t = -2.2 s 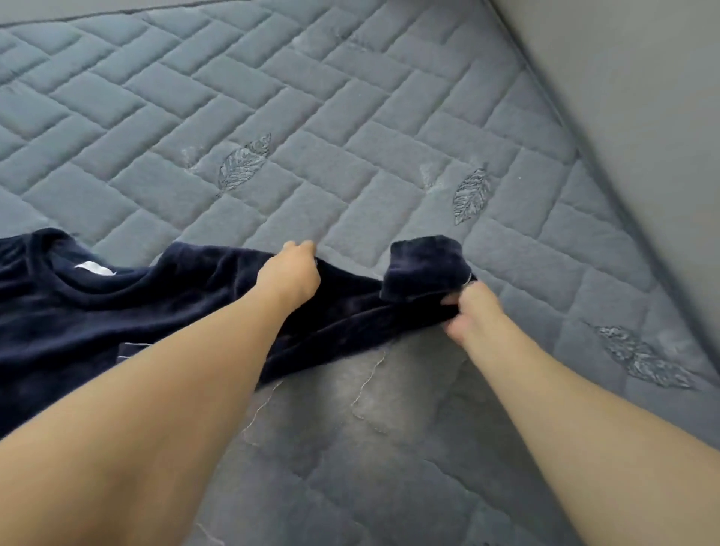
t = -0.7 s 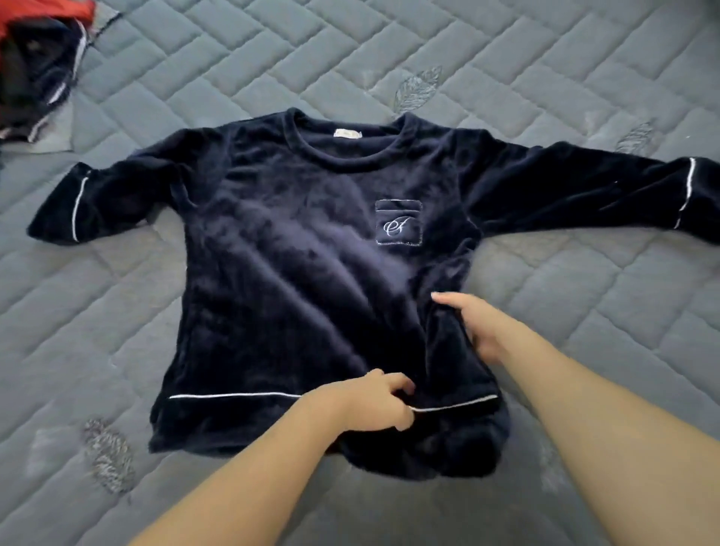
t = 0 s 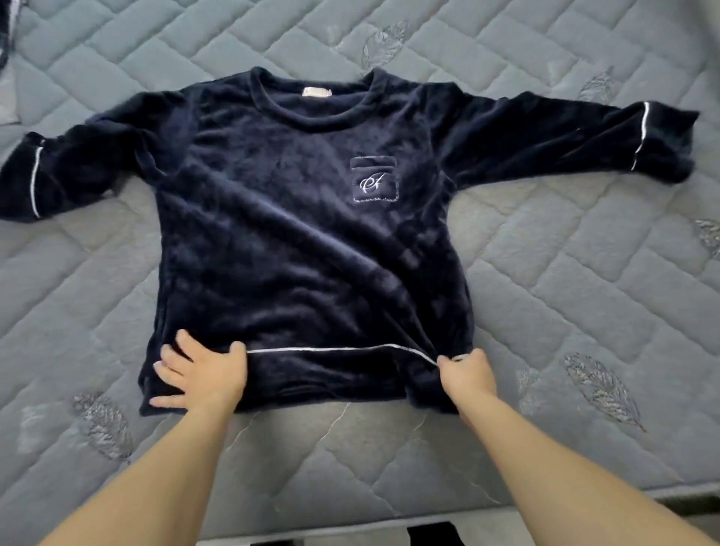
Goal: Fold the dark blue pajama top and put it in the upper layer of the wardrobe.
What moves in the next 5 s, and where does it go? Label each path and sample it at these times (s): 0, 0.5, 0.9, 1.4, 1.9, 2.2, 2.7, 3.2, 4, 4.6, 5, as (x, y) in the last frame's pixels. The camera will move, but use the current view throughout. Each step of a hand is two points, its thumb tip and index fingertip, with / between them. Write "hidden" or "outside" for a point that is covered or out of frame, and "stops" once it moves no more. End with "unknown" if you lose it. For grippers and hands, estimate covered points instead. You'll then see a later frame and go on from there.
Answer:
dark blue pajama top: (309, 242) (300, 259) (304, 261) (304, 285) (273, 254) (237, 208) (200, 188) (215, 194) (218, 195) (219, 187) (228, 188)
left hand: (236, 345)/(183, 339) (146, 402)/(101, 396) (253, 416)/(228, 361) (222, 259)/(210, 222) (63, 213)/(58, 218) (4, 176)/(11, 192) outside (11, 192)/(24, 175) (14, 211)/(0, 188) (79, 193)/(52, 159) (114, 183)/(100, 156)
right hand: (440, 357)/(459, 360) (454, 380)/(490, 372) (379, 364)/(394, 321) (283, 233)/(281, 193) (171, 195)/(192, 165) (175, 188)/(189, 156) (179, 192)/(195, 160) (184, 192)/(198, 161) (185, 193)/(197, 160) (185, 194)/(198, 161) (183, 187)/(195, 159)

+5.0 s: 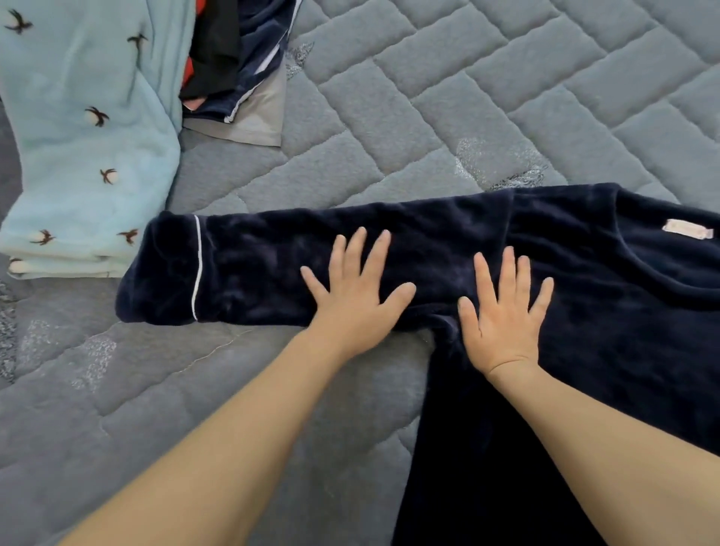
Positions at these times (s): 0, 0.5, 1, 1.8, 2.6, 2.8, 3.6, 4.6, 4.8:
dark blue pajama top: (602, 366) (623, 424) (645, 394) (636, 390) (665, 480) (680, 488) (643, 443) (457, 437) (438, 444)
left hand: (410, 289)/(385, 235) (509, 311)/(493, 259) (669, 264)/(635, 213) (626, 211)/(637, 184) (559, 385)/(549, 358) (609, 334)/(575, 306) (590, 324)/(577, 271) (198, 314)/(169, 321) (190, 303)/(192, 309)
right hand: (467, 298)/(485, 259) (645, 297)/(673, 260) outside outside outside outside (717, 349)/outside (326, 258)/(344, 219) (255, 243)/(238, 199)

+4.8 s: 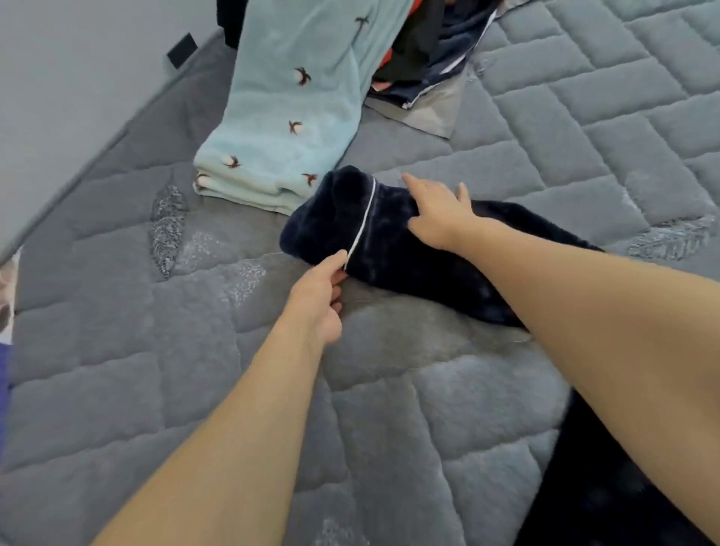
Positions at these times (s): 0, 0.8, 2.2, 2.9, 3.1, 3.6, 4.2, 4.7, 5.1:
dark blue pajama top: (585, 462) outside outside outside outside outside outside outside outside
left hand: (348, 253)/(344, 260) outside outside outside outside outside outside outside outside
right hand: (412, 217)/(406, 174) outside outside outside outside outside outside outside outside

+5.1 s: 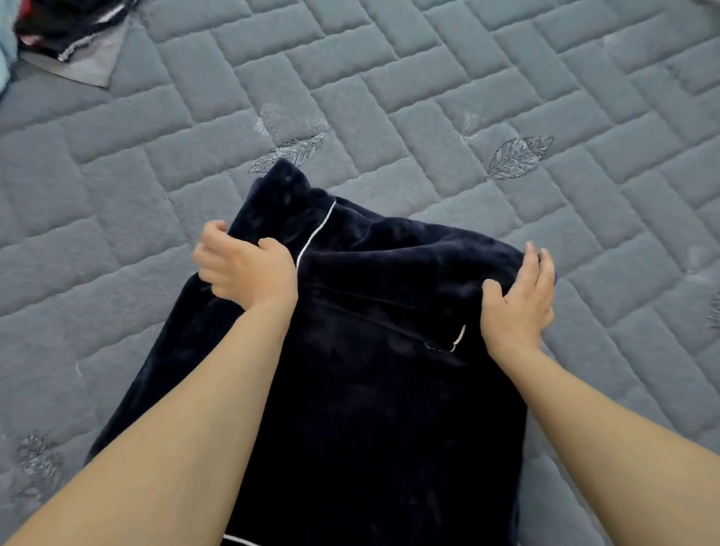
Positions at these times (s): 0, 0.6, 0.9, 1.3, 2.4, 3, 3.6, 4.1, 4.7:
dark blue pajama top: (360, 371) (383, 372) (379, 365) (377, 371) (372, 357) (337, 414) (333, 415) (344, 404) (367, 312)
left hand: (258, 247)/(226, 226) (389, 269)/(380, 225) (383, 270)/(384, 227) (396, 257)/(405, 243) (362, 264)/(344, 229) (318, 378)/(303, 321) outside/(257, 522) (143, 468)/(159, 454) (229, 179)/(229, 172)
right hand: (490, 280)/(532, 246) (489, 302)/(474, 305) (505, 274)/(502, 281) (506, 301)/(516, 309) (439, 321)/(469, 277) (393, 463)/(433, 428) outside outside (565, 297)/(564, 289)

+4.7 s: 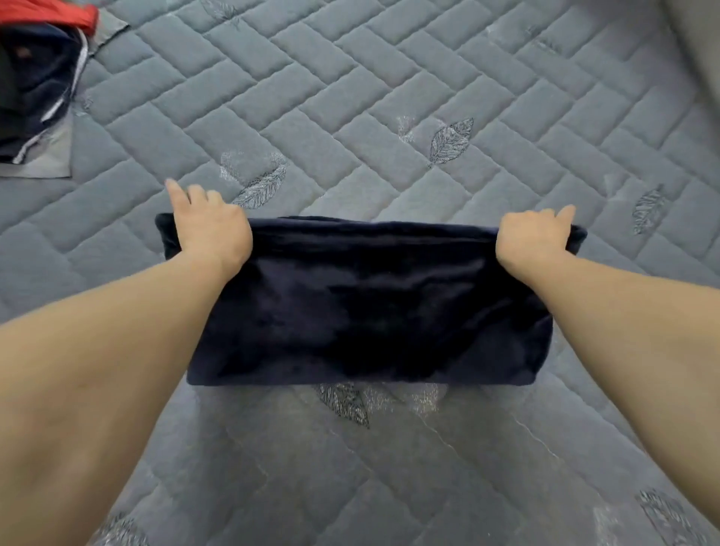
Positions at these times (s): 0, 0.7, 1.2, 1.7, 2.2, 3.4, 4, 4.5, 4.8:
dark blue pajama top: (371, 302) (376, 292) (377, 292) (329, 310) (64, 388) (272, 403) (252, 384) (258, 393) (213, 475)
left hand: (222, 225)/(217, 219) (310, 253)/(302, 221) (310, 255)/(304, 221) (244, 290)/(245, 294) outside (235, 407)/(231, 410) (168, 379)/(167, 377) (167, 382)/(177, 385) (141, 515)/(134, 482)
right hand: (521, 241)/(519, 235) (398, 250)/(411, 227) (398, 252)/(412, 225) (228, 244)/(254, 237) outside (257, 293)/(268, 300) (208, 281)/(230, 285) (182, 305)/(233, 301) (114, 415)/(132, 392)

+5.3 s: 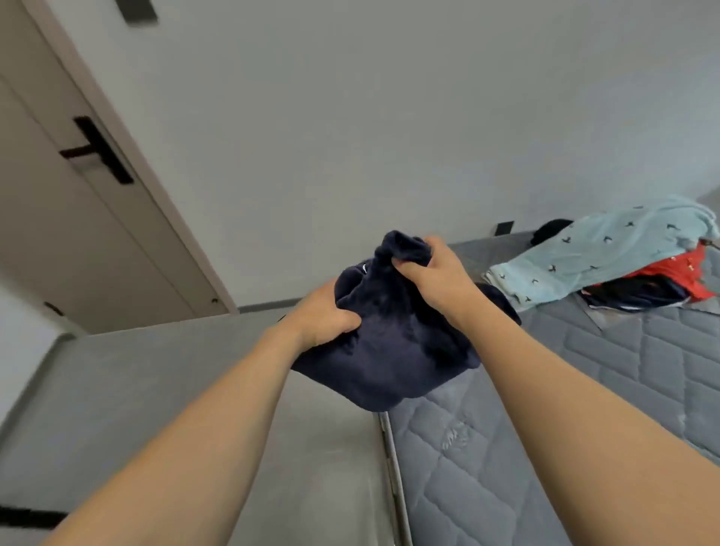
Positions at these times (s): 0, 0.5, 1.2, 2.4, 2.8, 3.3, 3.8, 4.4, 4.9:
dark blue pajama top: (396, 332) outside hidden hidden hidden hidden hidden hidden hidden
left hand: (350, 322)/(362, 296) outside unknown
right hand: (393, 255)/(403, 249) outside unknown

